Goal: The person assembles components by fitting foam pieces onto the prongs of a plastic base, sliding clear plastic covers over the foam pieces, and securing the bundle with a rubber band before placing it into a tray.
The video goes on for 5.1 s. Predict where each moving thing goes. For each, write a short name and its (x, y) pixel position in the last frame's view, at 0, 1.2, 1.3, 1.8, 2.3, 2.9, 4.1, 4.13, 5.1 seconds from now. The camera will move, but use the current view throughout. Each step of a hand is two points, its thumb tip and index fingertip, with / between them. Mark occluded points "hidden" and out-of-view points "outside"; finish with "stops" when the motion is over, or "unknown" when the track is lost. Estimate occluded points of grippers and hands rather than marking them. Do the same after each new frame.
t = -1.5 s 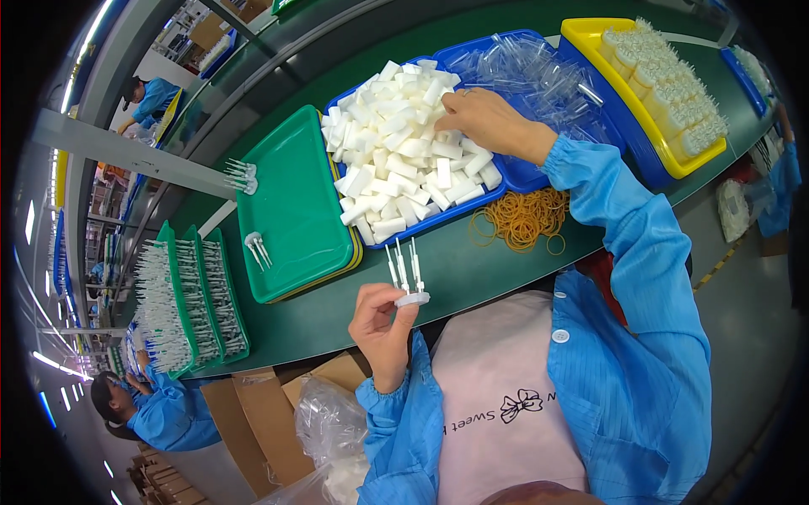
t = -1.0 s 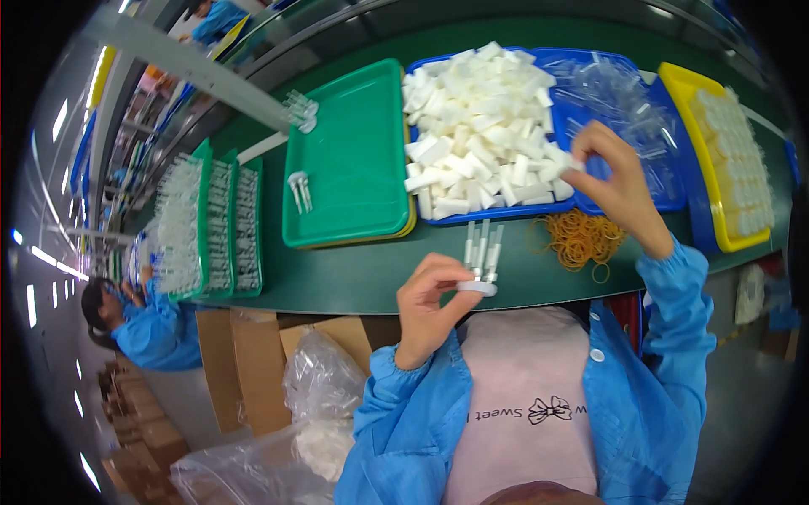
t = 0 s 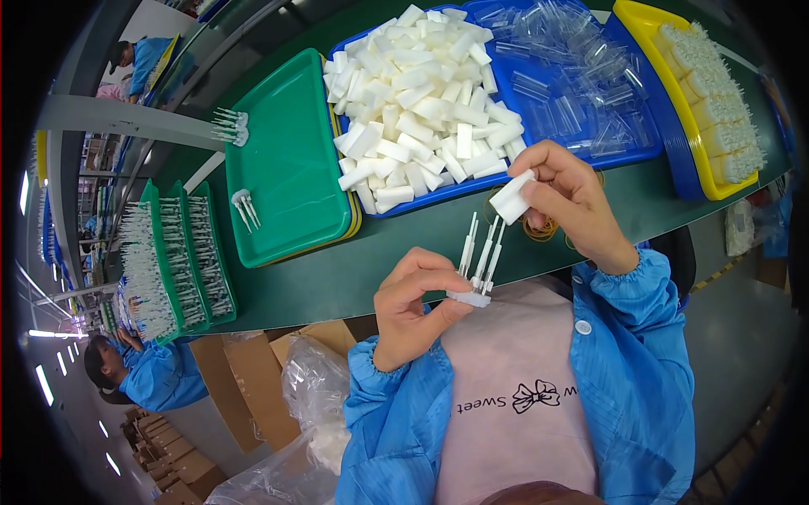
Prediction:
white plastic pronged base: (474, 280) (475, 270) (474, 272) (463, 259) (466, 259) (465, 255) (468, 263) (467, 262) (465, 235)
white foam piece: (514, 197) (497, 259) (495, 265) (474, 242) (482, 245) (483, 244) (484, 260) (484, 259) (481, 223)
white foam piece: hidden hidden hidden (504, 135) (497, 160) (495, 195) (496, 211) (494, 214) (468, 216)
left hand: (472, 307)/(464, 283) (475, 289)/(456, 233) (475, 294)/(457, 239) (461, 278)/(451, 252) (457, 277)/(452, 257) (454, 272)/(461, 255) (454, 283)/(468, 269) (454, 282)/(469, 268) (459, 254)/(449, 231)
right hand: (527, 186)/(514, 176) (509, 243)/(508, 242) (508, 252)/(505, 249) (518, 137)/(514, 125) (520, 164)/(519, 154) (517, 195)/(514, 188) (520, 217)/(514, 209) (520, 220)/(515, 212) (500, 162)/(485, 128)

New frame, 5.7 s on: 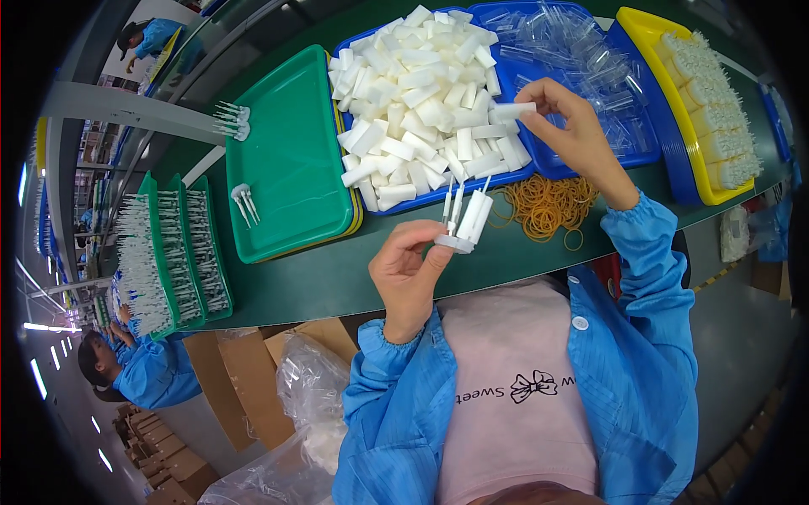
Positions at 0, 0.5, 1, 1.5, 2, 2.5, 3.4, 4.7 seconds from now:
white plastic pronged base: (459, 230) (482, 236) (483, 236) (471, 233) (456, 233) (475, 242) (471, 251) (471, 252)
white foam piece: (477, 218) (499, 224) (498, 226) hidden hidden hidden hidden hidden
white foam piece: (512, 112) (506, 155) (497, 194) (475, 212) (462, 213) hidden hidden hidden
white foam piece: hidden hidden hidden hidden (500, 126) (488, 173) (479, 237) hidden
left hand: (444, 247)/(433, 225) (471, 254)/(469, 251) (469, 252)/(473, 248) (463, 251)/(453, 229) (445, 245)/(442, 228) (462, 255)/(462, 239) (460, 260)/(447, 235) (459, 271)/(465, 261)
right hand: (524, 116)/(521, 102) (511, 145)/(499, 123) (506, 183)/(495, 171) (497, 204)/(486, 185) (505, 134)/(507, 125) (504, 181)/(501, 172) (495, 235)/(484, 220) (510, 162)/(497, 152)

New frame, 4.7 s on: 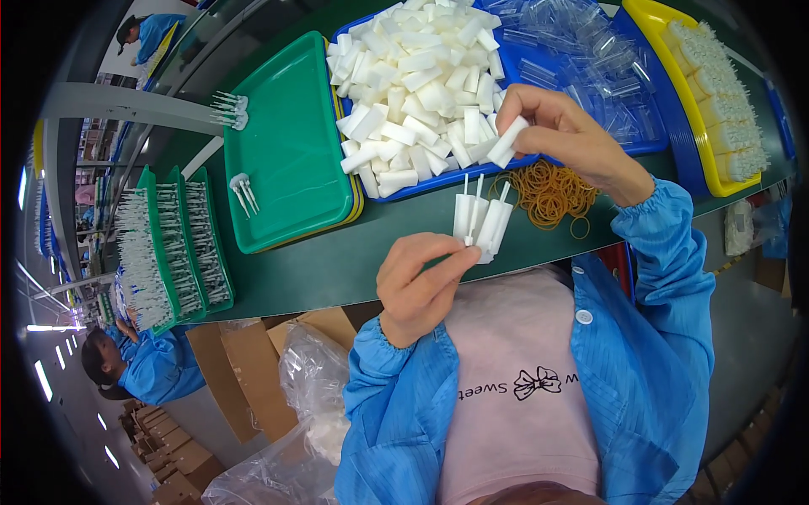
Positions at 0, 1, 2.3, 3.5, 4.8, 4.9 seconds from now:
white plastic pronged base: (475, 240) (478, 240) (493, 254) (479, 244) (468, 217) (467, 218)
white foam piece: (508, 141) (494, 180) (506, 199) (484, 230) (469, 208) (468, 209)
left hand: (462, 259)/(468, 249) (467, 272)/(483, 250) (470, 278)/(488, 266) (466, 267)/(479, 254) (477, 234)/(448, 206) (481, 233)/(447, 202)
right hand: (515, 146)/(502, 135) (489, 176)/(492, 180) (510, 194)/(507, 184) (492, 232)/(494, 223) (494, 197)/(471, 185) (490, 204)/(466, 192)

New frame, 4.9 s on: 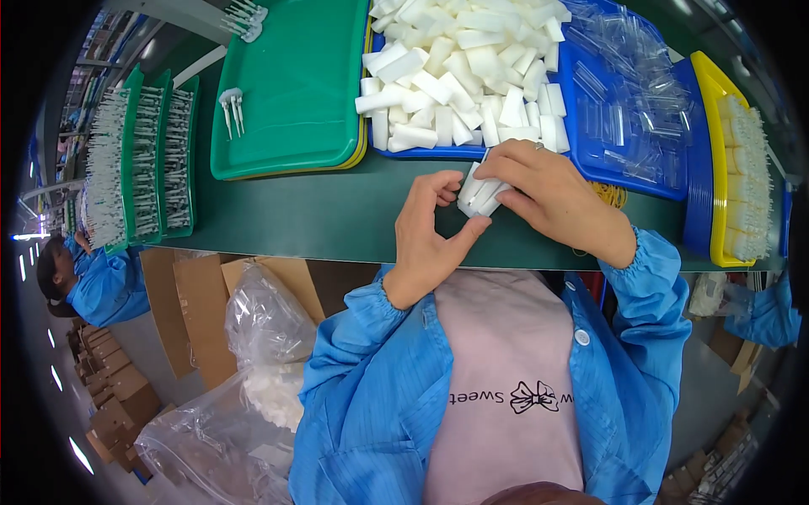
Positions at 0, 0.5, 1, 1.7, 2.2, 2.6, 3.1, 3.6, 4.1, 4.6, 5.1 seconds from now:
white plastic pronged base: (477, 199) (475, 207) (491, 226) (493, 227) (493, 228) (482, 218) (488, 217) (493, 224) (484, 230) (487, 233) (486, 245)
clear plastic cover: hidden hidden hidden hidden hidden hidden (611, 136) (554, 223) (557, 242) (561, 262) (573, 266)
left hand: (484, 219)/(460, 176) (465, 214)/(446, 168) (465, 207)/(474, 182) (476, 221)/(484, 199) (481, 233)/(487, 205) (462, 211)/(472, 186) (476, 223)/(479, 193) (494, 245)/(483, 205) (490, 245)/(488, 206) (496, 250)/(497, 211) (497, 266)/(508, 240)
right hand: (507, 193)/(488, 172) (521, 218)/(512, 178) (517, 241)/(522, 205) (514, 236)/(520, 199) (511, 245)/(519, 192) (612, 123)/(628, 92) (624, 143)/(628, 109) (566, 242)/(580, 199) (559, 267)/(587, 225) (555, 289)/(596, 255) (570, 290)/(611, 246)

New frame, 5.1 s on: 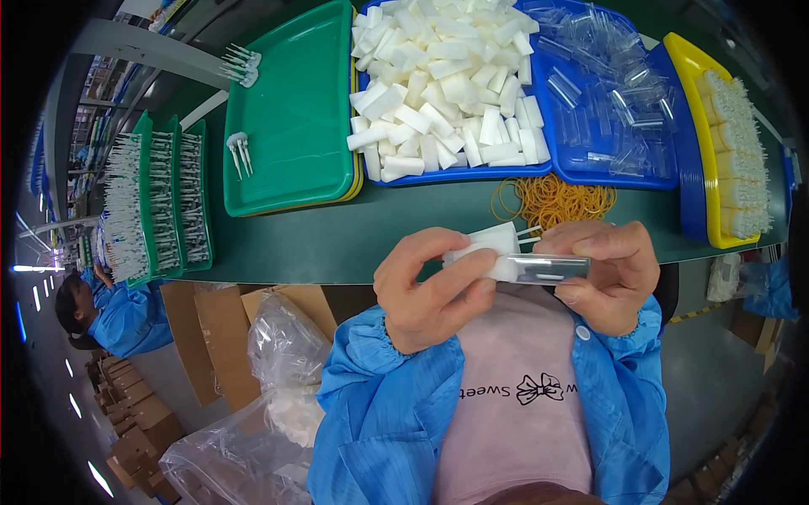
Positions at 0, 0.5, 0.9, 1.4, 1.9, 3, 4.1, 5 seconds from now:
white plastic pronged base: (470, 258) (470, 264) (468, 262) (464, 247) (463, 221) (477, 240) (452, 209) (477, 225)
clear plastic cover: (549, 269) (546, 262) (543, 258) (526, 239) (523, 211) (501, 250) (475, 215) (503, 228)
clear plastic cover: (564, 88) (564, 88) (564, 88) (564, 88) (564, 88) (564, 88) (569, 85) (537, 185)
left hand: (485, 276)/(487, 251) (487, 283)/(496, 263) (480, 286)/(495, 263) (472, 259)/(471, 237) (457, 241)/(441, 199) (471, 273)/(449, 227) (428, 231)/(425, 192) (482, 254)/(449, 222)
right hand: (551, 291)/(581, 246) (552, 278)/(570, 231) (550, 270)/(565, 227) (538, 252)/(548, 216) (542, 214)/(544, 184) (524, 254)/(532, 235) (577, 96)/(579, 84) (565, 144)/(541, 156)

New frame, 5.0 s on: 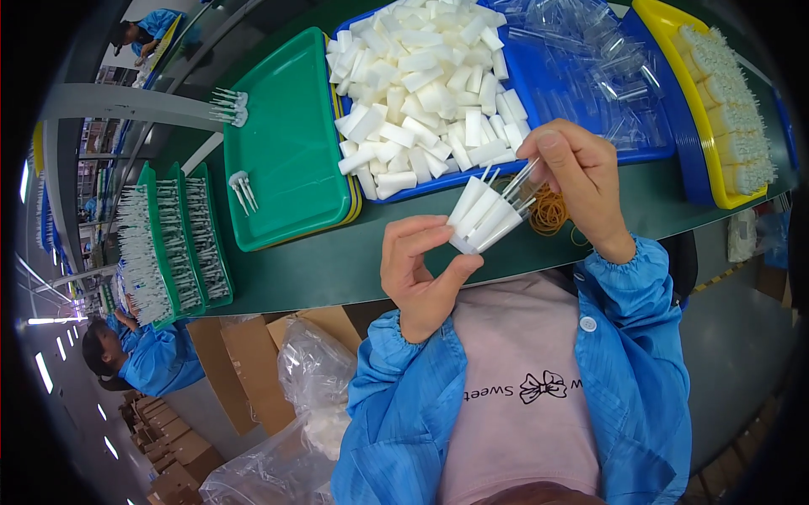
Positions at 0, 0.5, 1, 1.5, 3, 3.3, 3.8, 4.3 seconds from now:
clear plastic cover: (523, 182) (517, 182) (524, 196) (535, 195) (513, 191) (521, 197) (504, 230) (503, 235)
left hand: (482, 258)/(444, 233) (483, 258)/(462, 216) (479, 266)/(466, 224) (482, 257)/(477, 221) (443, 238)/(442, 200) (458, 243)/(443, 206) (476, 264)/(448, 229) (482, 264)/(452, 231)
right hand: (542, 137)/(522, 152) (524, 179)/(519, 164) (522, 201)/(521, 183) (530, 200)/(533, 179) (534, 186)/(519, 170) (541, 191)/(541, 172) (527, 222)/(527, 206) (519, 228)/(520, 213)

